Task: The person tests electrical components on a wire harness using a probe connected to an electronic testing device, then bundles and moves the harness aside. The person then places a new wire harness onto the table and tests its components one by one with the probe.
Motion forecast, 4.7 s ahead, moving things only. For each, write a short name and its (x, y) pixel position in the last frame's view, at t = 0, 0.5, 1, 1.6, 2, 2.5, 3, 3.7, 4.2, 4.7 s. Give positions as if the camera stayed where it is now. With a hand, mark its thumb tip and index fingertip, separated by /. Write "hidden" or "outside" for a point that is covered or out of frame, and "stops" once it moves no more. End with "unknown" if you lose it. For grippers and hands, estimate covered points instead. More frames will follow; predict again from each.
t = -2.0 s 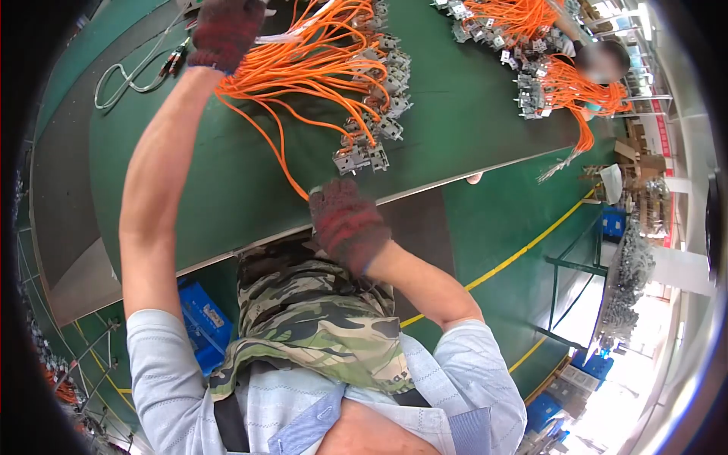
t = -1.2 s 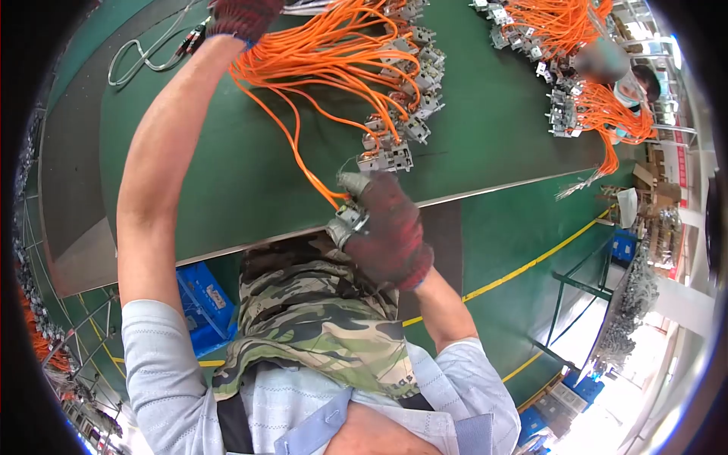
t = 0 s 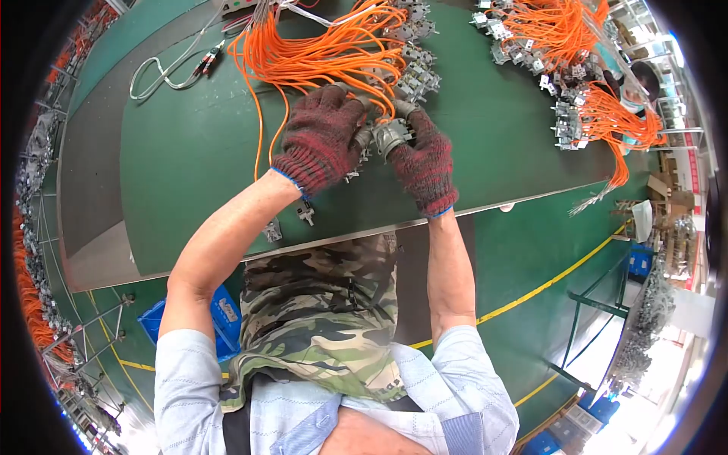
orange wire harness bundle with metal switches: (324, 63) (317, 61) (321, 60) (322, 58) (316, 58) (313, 61) (315, 59) (306, 58) (292, 79) (301, 73)
left hand: (357, 134)/(367, 104) (356, 140)/(367, 113) (309, 174)/(303, 162) (363, 189)/(349, 175) (344, 195)/(332, 183) (338, 196)/(327, 185) (351, 143)/(352, 129) (371, 187)/(365, 161) (303, 221)/(308, 203) (319, 138)/(326, 132)
right hand: (381, 135)/(392, 108) (383, 133)/(393, 106) (332, 207)/(338, 170) (377, 134)/(408, 81) (359, 147)/(382, 106) (344, 169)/(365, 123) (345, 187)/(360, 155) (396, 96)/(403, 47) (336, 189)/(361, 149) (369, 169)/(380, 138)

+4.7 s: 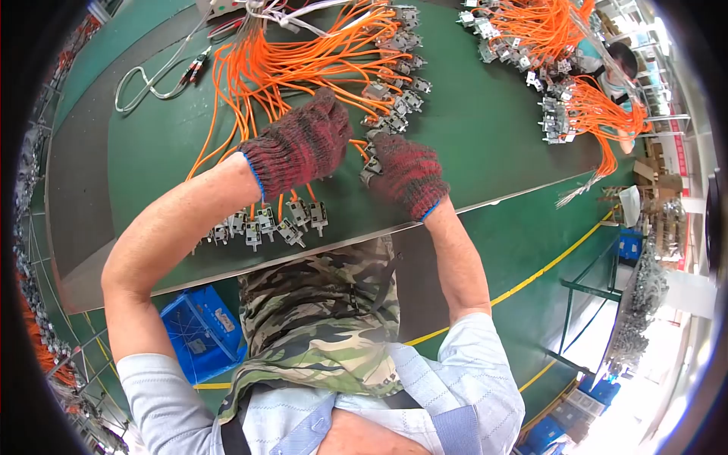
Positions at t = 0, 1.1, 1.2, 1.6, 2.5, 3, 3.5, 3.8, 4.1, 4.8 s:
orange wire harness bundle with metal switches: (296, 80) (296, 73) (297, 74) (295, 91) (274, 94) (272, 92) (275, 97) (276, 98) (277, 94) (276, 101)
left hand: (317, 146)/(324, 139) (399, 79)/(385, 52) (394, 85)/(381, 59) (354, 146)/(355, 128) (367, 138)/(368, 126) (375, 165)/(357, 157) (361, 186)/(344, 176) (361, 186)/(347, 175) (344, 182)/(351, 168) (379, 114)/(373, 120)
right hand: (367, 174)/(376, 142) (408, 105)/(408, 85) (396, 123)/(400, 106) (366, 188)/(377, 165) (381, 139)/(419, 97) (373, 120)/(382, 70) (379, 102)/(386, 64) (395, 88)/(392, 55) (393, 122)/(395, 89) (391, 113)/(393, 97)

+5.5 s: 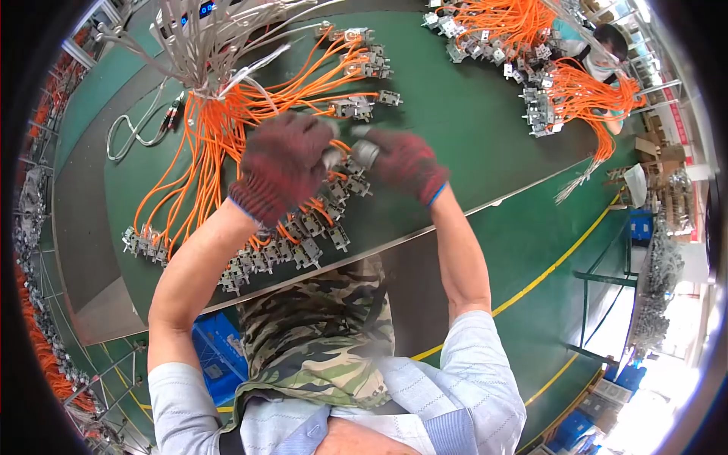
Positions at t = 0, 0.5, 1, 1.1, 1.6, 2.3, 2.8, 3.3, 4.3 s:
orange wire harness bundle with metal switches: (241, 136) (241, 132) (248, 129) (249, 132) (252, 130) (264, 139) (266, 131) (263, 136) (256, 141)
left hand: (330, 155)/(329, 132) (327, 102)/(326, 93) (339, 124)/(344, 107) (351, 103)/(354, 71) (362, 83)/(348, 59) (380, 100)/(367, 100) (373, 91)/(369, 90) (371, 92)/(364, 85) (368, 100)/(365, 105)
right hand: (361, 148)/(362, 133) (359, 118)/(355, 96) (386, 111)/(401, 82) (384, 97)/(403, 65) (369, 136)/(387, 102) (398, 122)/(399, 100) (397, 109)/(394, 94) (392, 122)/(390, 97) (397, 123)/(394, 111)

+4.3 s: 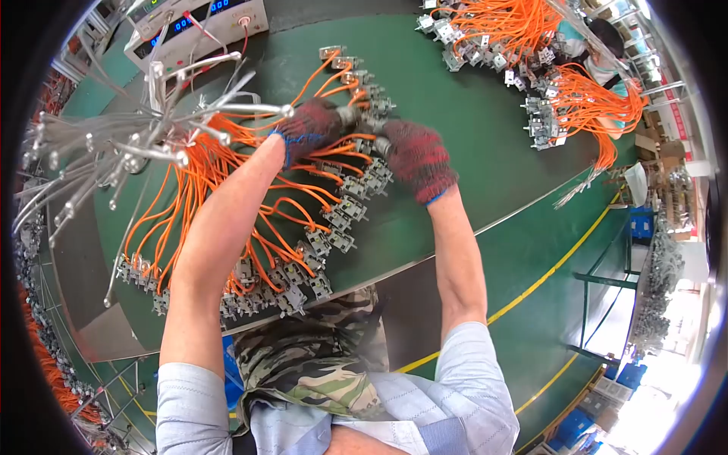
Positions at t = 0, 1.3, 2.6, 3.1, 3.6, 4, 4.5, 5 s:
red and black test probe with grey cable: (148, 150) (148, 150) (148, 150) (148, 150) (143, 149) (138, 135) (140, 304) (309, 413)
left hand: (352, 124)/(349, 128) (337, 76)/(329, 67) (285, 154)/(291, 131) (295, 156)/(297, 133) (166, 153)/(156, 148) (149, 144)/(144, 134) (167, 287)/(152, 243) (187, 274)/(191, 257)
right hand: (384, 149)/(381, 135) (333, 52)/(336, 58) (384, 109)/(401, 119) (377, 104)/(399, 116) (374, 110)/(394, 119) (391, 120)/(402, 119) (193, 294)/(136, 292) (323, 413)/(290, 393)

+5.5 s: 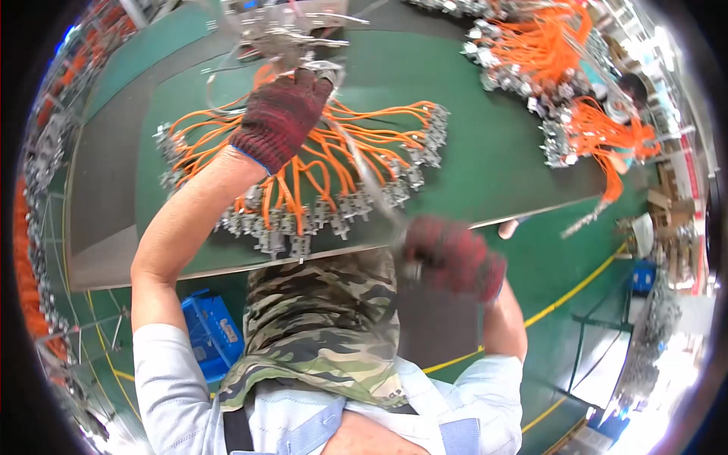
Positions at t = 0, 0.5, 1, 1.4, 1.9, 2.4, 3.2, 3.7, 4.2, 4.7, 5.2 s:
red and black test probe with grey cable: (412, 259) (462, 90) (452, 103) (455, 105) (459, 114) (461, 123) (456, 139) (457, 139) (463, 144) (455, 152) (445, 155)
left hand: (307, 106)/(319, 85) (417, 117)/(415, 99) (416, 115)/(413, 106) stops
right hand: (416, 267)/(406, 253) (473, 76)/(473, 69) (461, 90)/(461, 87) (465, 94)/(466, 92) (455, 104)/(461, 102) (458, 112)/(463, 111) (461, 131)/(465, 125) (458, 133)/(462, 126) (466, 142)/(475, 132) (453, 144)/(463, 137) (444, 150)/(455, 143)

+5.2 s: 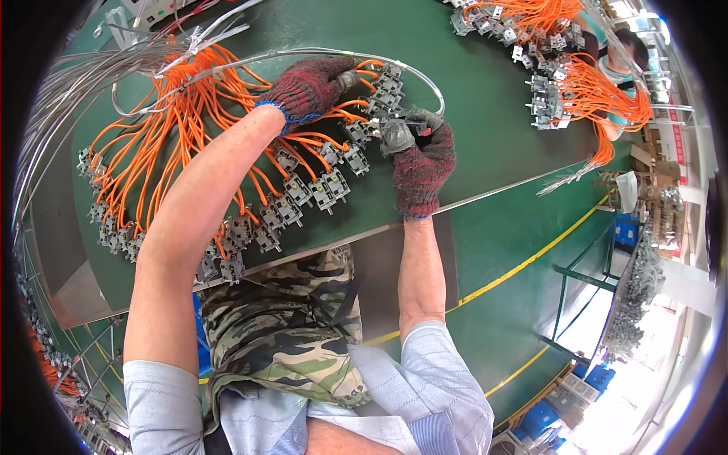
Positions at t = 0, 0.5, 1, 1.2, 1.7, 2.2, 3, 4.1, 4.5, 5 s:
red and black test probe with grey cable: (402, 126) (408, 151) (400, 163) (395, 160) (399, 158) (394, 158) (369, 151) (377, 177) (377, 178) (358, 194)
left hand: (356, 77)/(353, 63) (352, 76)/(349, 64) (352, 78)/(347, 64) (352, 79)/(347, 64) (354, 76)/(352, 62) (355, 75)/(351, 63) (295, 128)/(299, 94) (294, 124)/(298, 94) stops
right hand: (396, 125)/(413, 112) (403, 148)/(425, 136) (398, 158)/(415, 151) (395, 158)/(412, 150) (407, 154)/(418, 148) (400, 156)/(414, 149) (360, 158)/(380, 143) (378, 171)/(392, 166) (373, 174)/(389, 167) (348, 188)/(369, 178)

